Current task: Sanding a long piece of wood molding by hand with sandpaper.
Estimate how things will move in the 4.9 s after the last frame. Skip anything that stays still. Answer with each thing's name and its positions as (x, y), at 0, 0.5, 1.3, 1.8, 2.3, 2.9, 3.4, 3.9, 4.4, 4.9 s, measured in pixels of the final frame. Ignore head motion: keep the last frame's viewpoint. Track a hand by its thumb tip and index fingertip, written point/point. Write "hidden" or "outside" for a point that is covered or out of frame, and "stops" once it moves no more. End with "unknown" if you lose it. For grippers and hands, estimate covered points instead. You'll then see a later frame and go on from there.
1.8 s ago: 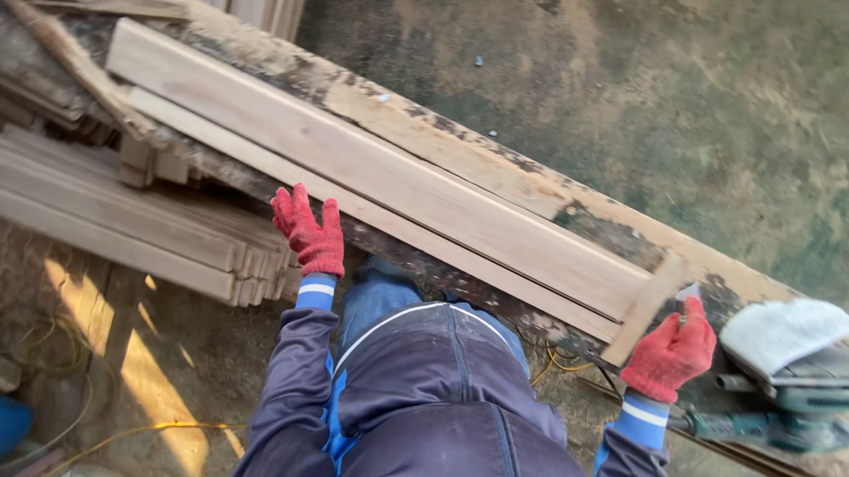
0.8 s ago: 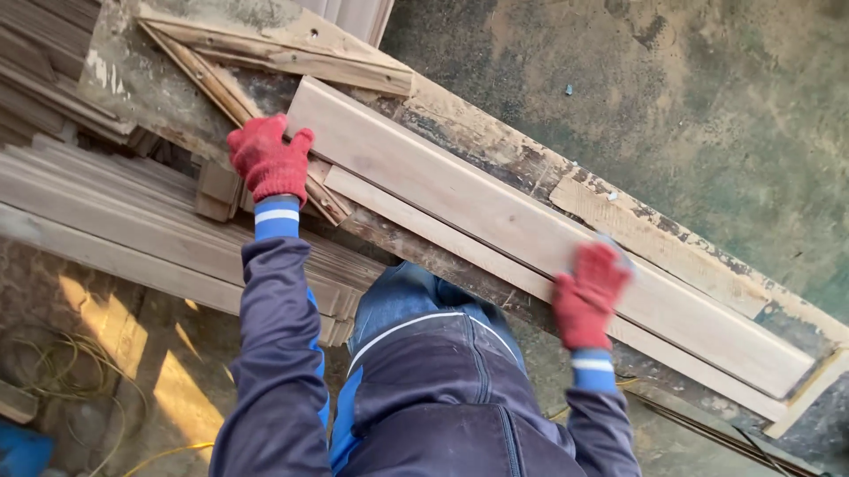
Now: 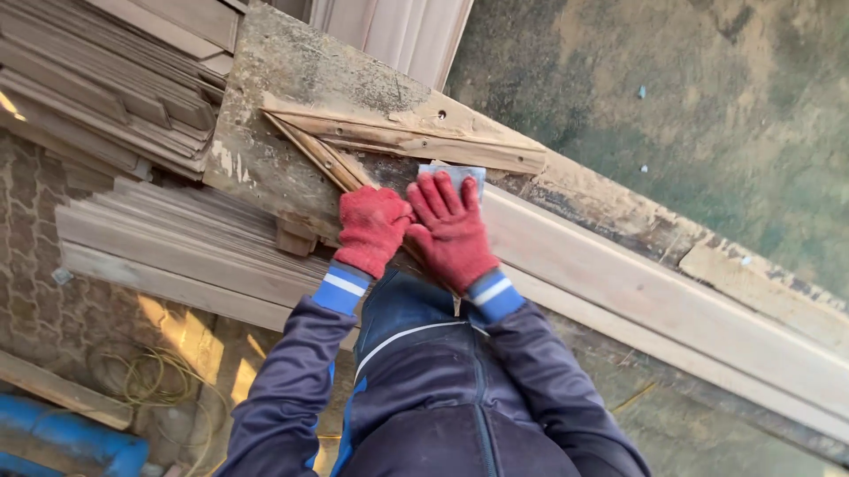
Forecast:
gray-blue sandpaper piece: (452, 184) (478, 182) (562, 228) (497, 183) (434, 166) (509, 191) (473, 182) (548, 227) (643, 267) (506, 193)
left hand: (416, 215)/(407, 218) (422, 215)/(409, 216) (427, 218)/(414, 217) (421, 214)/(409, 217) (417, 204)/(406, 213) (411, 201)/(404, 207) (413, 207)/(409, 210) (424, 223)/(424, 226) stops
right hand: (402, 235)/(409, 188) (418, 223)/(431, 178) (507, 258)/(519, 222) (458, 250)/(452, 203) (415, 223)/(402, 177) (461, 199)/(451, 183) (425, 210)/(435, 182) (500, 247)/(517, 218) (590, 264)/(625, 247) (465, 215)/(472, 184)

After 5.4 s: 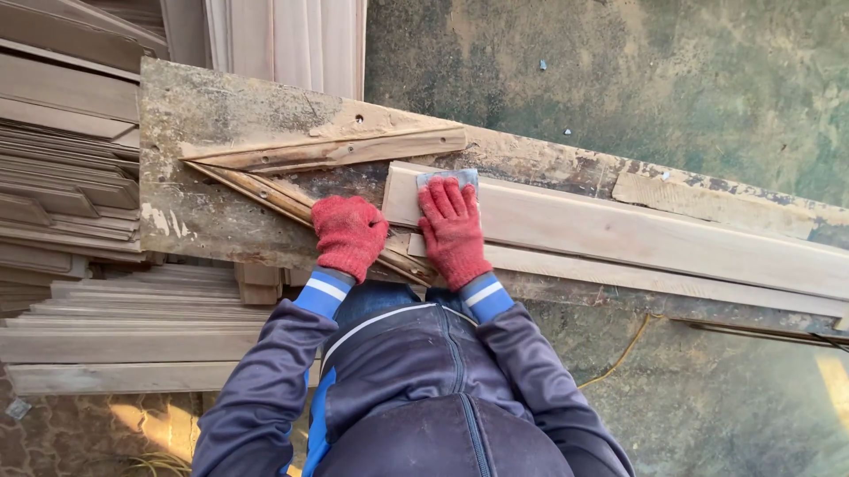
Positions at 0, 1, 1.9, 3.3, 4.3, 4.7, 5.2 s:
gray-blue sandpaper piece: (448, 189) (540, 221) (444, 201) (457, 187) (650, 251) (562, 212) (564, 214)
left hand: (379, 216)/(374, 228) (385, 209)/(375, 222) (384, 221)/(377, 222) (385, 225)/(377, 233) (382, 228)/(372, 227) (503, 172)/(478, 131) (501, 182)/(468, 137)
right hand: (420, 222)/(420, 190) (522, 254)/(517, 233) (453, 233)/(435, 231) (439, 232)/(427, 207) (632, 250)/(651, 233) (542, 229)/(547, 202) (545, 241)/(544, 206)

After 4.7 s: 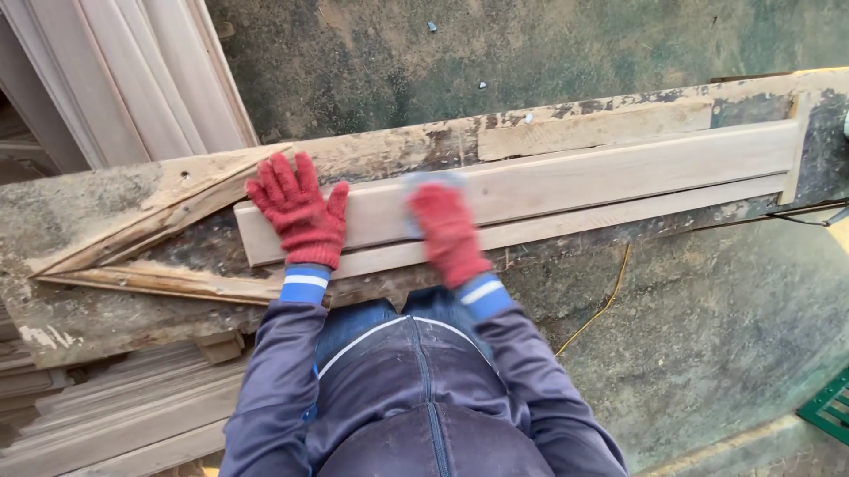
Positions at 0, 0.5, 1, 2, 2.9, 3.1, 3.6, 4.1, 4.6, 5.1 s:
gray-blue sandpaper piece: (434, 196) (440, 196) (482, 193) (476, 202) (583, 169) (402, 199) (535, 182) (511, 188) (559, 184) (560, 178)
left hand: (348, 181)/(302, 152) (355, 190)/(300, 159) (353, 188)/(298, 158) (340, 183)/(290, 154) (342, 183)/(293, 155) (342, 186)/(292, 161) (343, 185)/(295, 158) (341, 187)/(295, 161) (331, 186)/(292, 160) (329, 187)/(290, 161)
right hand: (421, 219)/(413, 192) (433, 228)/(412, 196) (477, 224)/(456, 196) (499, 214)/(504, 187) (558, 194)/(561, 171) (404, 227)/(382, 219) (514, 205)/(507, 190) (489, 211)/(488, 188) (538, 196)/(551, 176) (542, 196)/(544, 175)

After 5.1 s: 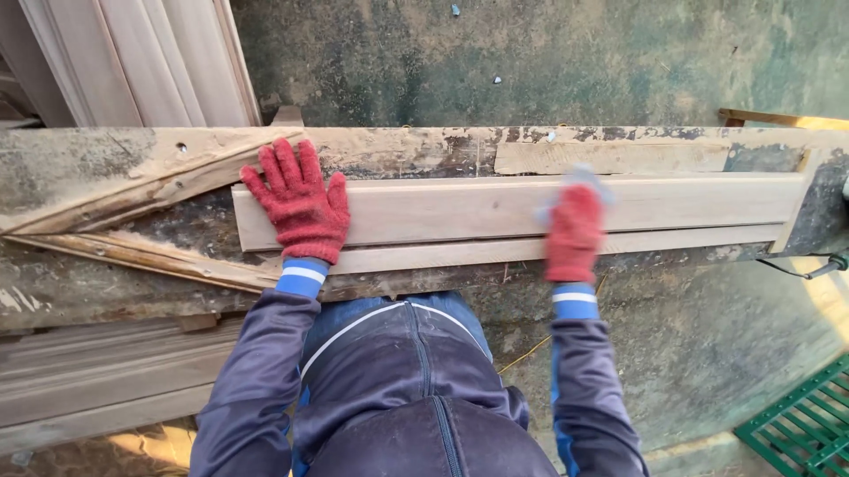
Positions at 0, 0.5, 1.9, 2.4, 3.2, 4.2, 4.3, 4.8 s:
gray-blue sandpaper piece: (576, 196) (582, 199) (674, 198) (771, 205) (719, 184) (761, 199) (687, 202) (727, 206)
left hand: (342, 175)/(304, 142) (342, 177)/(302, 142) (337, 177)/(320, 143) (354, 169)/(345, 142) (566, 168)/(529, 140) (551, 163)/(523, 137) stops
right hand: (554, 211)/(561, 191) (563, 220)/(590, 196) (642, 205)/(654, 193) (745, 209)/(755, 199) (707, 205)/(694, 184) (723, 221)/(726, 213) (665, 231)/(662, 213) (698, 227)/(690, 216)

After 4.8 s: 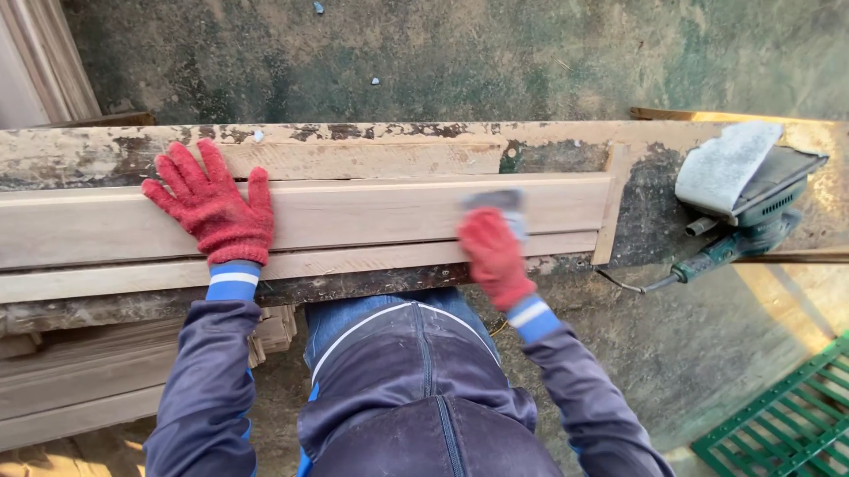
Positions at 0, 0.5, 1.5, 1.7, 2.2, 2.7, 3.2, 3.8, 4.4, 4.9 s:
gray-blue sandpaper piece: (494, 215) (471, 216) (521, 204) (442, 216) (434, 214) (437, 218) (444, 218) (512, 208) (554, 220) (561, 220)
right hand: (465, 240)/(455, 227) (481, 255)/(488, 215) (515, 220)/(518, 221) (440, 233)/(431, 222) (426, 227)/(422, 218) (431, 232)/(427, 226) (453, 234)/(443, 223) (514, 227)/(510, 210) (541, 240)/(528, 221) (550, 245)/(535, 222)

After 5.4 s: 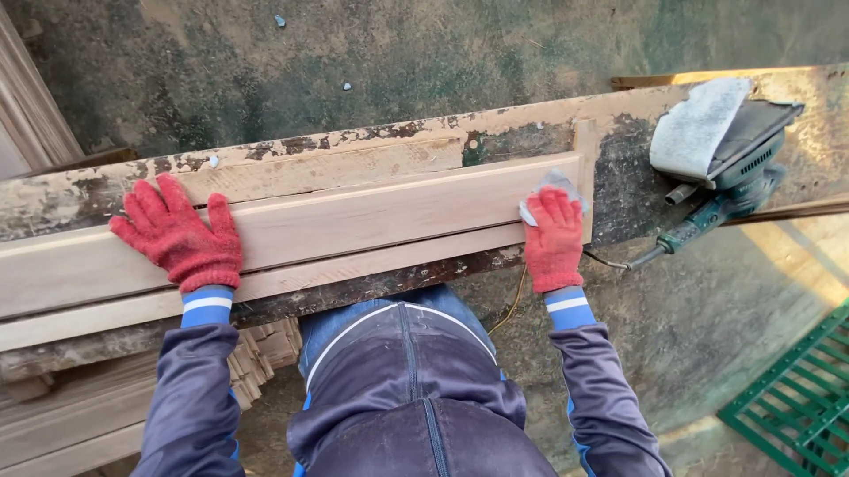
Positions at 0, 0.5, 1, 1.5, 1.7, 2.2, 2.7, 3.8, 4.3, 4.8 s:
gray-blue sandpaper piece: (552, 197) (567, 188) (580, 206) (585, 200) (446, 221) (433, 209) (399, 198) (406, 235) (402, 225) (317, 223)
left hand: (220, 197)/(162, 175) (222, 198)/(168, 177) (220, 197)/(164, 175) (222, 198)/(169, 176) (222, 198)/(166, 175) (220, 198)/(165, 176) (223, 197)/(164, 175) (35, 221)/outside (39, 230)/outside (33, 228)/outside
right hand: (525, 216)/(529, 195) (542, 203)/(556, 178) (550, 218)/(563, 195) (555, 202)/(581, 180) (417, 254)/(417, 218) (407, 244)/(406, 208) (383, 238)/(369, 199) (229, 264)/(241, 237) (377, 233)/(387, 218) (288, 251)/(298, 222)

